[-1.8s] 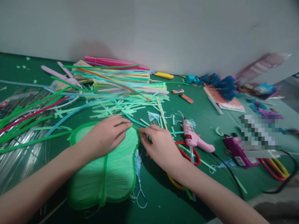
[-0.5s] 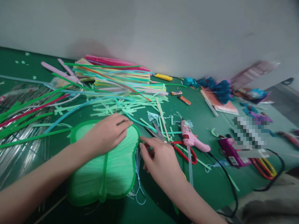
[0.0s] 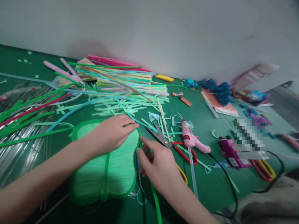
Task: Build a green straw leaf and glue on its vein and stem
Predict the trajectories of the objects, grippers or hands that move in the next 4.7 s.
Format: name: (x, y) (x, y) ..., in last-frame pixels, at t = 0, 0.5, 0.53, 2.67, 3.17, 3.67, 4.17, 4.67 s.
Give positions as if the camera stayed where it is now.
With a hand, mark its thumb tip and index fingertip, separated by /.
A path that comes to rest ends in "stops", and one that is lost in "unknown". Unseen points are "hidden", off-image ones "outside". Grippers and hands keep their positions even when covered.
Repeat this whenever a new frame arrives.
green leaf-shaped craft piece: (107, 162) (106, 162) (106, 162) (114, 131) (108, 139) (102, 140) (129, 115) (119, 147)
long green pipe cleaner: (146, 163) (140, 163) (140, 163) (162, 115) (146, 112) (148, 101) (196, 63) (174, 104)
left hand: (128, 131)/(139, 127) (128, 131)/(140, 128) (128, 131)/(140, 128) (127, 80)/(131, 78) (84, 97)/(85, 87) (72, 105)/(71, 90) unknown
right hand: (140, 148)/(137, 138) (136, 154)/(137, 137) (136, 154)/(137, 137) (197, 198)/(194, 158) (144, 144)/(147, 129) (133, 117)/(133, 110) (173, 92)/(165, 94) (146, 131)/(146, 104)

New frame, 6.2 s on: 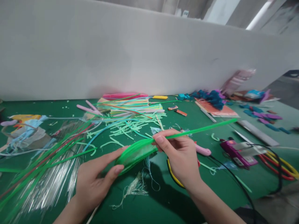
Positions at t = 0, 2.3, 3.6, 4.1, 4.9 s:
green leaf-shaped craft piece: (136, 156) (138, 146) (139, 149) (138, 147) (135, 146)
long green pipe cleaner: (180, 134) (156, 114) (153, 118) (145, 113) (145, 116)
pink hot glue gun: (200, 149) (185, 150) (185, 171) (229, 148) (174, 144)
light blue tassel: hidden (146, 137) (145, 149) (134, 155) (131, 161)
left hand: (123, 163)/(128, 146) (126, 133)/(130, 120) (138, 148)/(136, 153) (131, 150)/(126, 156) (129, 160)/(125, 164)
right hand: (154, 135)/(155, 140) (169, 153)/(171, 154) (187, 152)/(176, 158) (202, 139)/(197, 136) (158, 151)/(167, 155)

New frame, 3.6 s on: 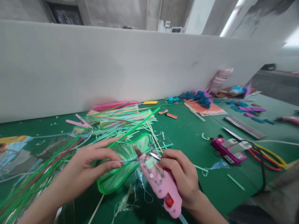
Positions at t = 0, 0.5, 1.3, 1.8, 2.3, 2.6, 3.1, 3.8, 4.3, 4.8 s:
long green pipe cleaner: (135, 129) (128, 124) (128, 127) stops
pink hot glue gun: (160, 182) (204, 152) (155, 156) (153, 154) (149, 157) (148, 159) (151, 157) (149, 160) (150, 159) (153, 158)
light blue tassel: (131, 161) (120, 169) (116, 175) (117, 177) (117, 176) (118, 176) stops
left hand: (120, 162)/(119, 167) (114, 165)/(110, 172) (112, 176)/(109, 180) (114, 177)/(111, 182) (116, 178)/(112, 181) (116, 179)/(111, 182) (115, 179)/(111, 181) (113, 180)/(110, 182) stops
right hand: (168, 160)/(158, 167) (184, 144)/(181, 141) (142, 162)/(150, 165) (140, 159)/(147, 162) (136, 163)/(146, 165) (135, 166)/(147, 167) (138, 163)/(148, 165) (136, 164)/(150, 167) (138, 164)/(151, 166) (142, 163)/(152, 166)

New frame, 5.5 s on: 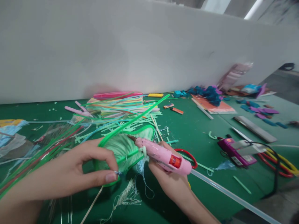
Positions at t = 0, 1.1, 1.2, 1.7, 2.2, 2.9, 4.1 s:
pink hot glue gun: (162, 156) (164, 156) (164, 156) (167, 156) (154, 165) (153, 161) (155, 159)

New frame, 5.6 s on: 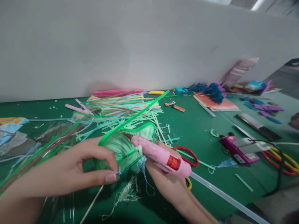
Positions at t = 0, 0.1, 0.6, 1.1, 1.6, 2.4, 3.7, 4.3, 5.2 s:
pink hot glue gun: (160, 156) (162, 156) (164, 154) (169, 155) (163, 156) (165, 158) (163, 156) stops
right hand: (148, 159)/(157, 166) (149, 158)/(154, 163) (153, 158)/(165, 163) (153, 158)/(156, 162) (151, 160)/(163, 164) (152, 160)/(165, 165) (150, 160)/(165, 165) (152, 160)/(167, 165) (152, 156)/(168, 163)

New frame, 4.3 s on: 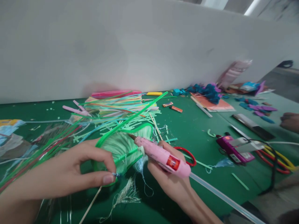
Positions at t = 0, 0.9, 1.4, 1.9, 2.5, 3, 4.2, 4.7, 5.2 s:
green leaf-shaped craft piece: (121, 152) (121, 153) (121, 152) (122, 152) (121, 153) (123, 151) (124, 150) (122, 156) (119, 161)
long green pipe cleaner: (133, 117) (132, 117) (133, 117) (133, 118) (132, 118) (131, 118) (135, 131) (131, 137) (130, 144)
pink hot glue gun: (162, 156) (162, 156) (164, 156) (166, 156) (167, 155) hidden (191, 133) stops
light blue tassel: (117, 175) (117, 176) (116, 176) (117, 177) (114, 180) (116, 178) (117, 178) (87, 159) (78, 189)
left hand: (108, 176)/(108, 178) (108, 176)/(107, 180) (109, 177)/(109, 179) (107, 176)/(109, 177) (101, 177)/(105, 178) (106, 176)/(108, 176) (109, 179)/(109, 180) (70, 133)/(78, 154) (89, 162)/(69, 158)
right hand: (150, 160)/(164, 165) (149, 157)/(165, 164) (152, 158)/(167, 164) (154, 157)/(166, 163) (157, 157)/(168, 162) unknown

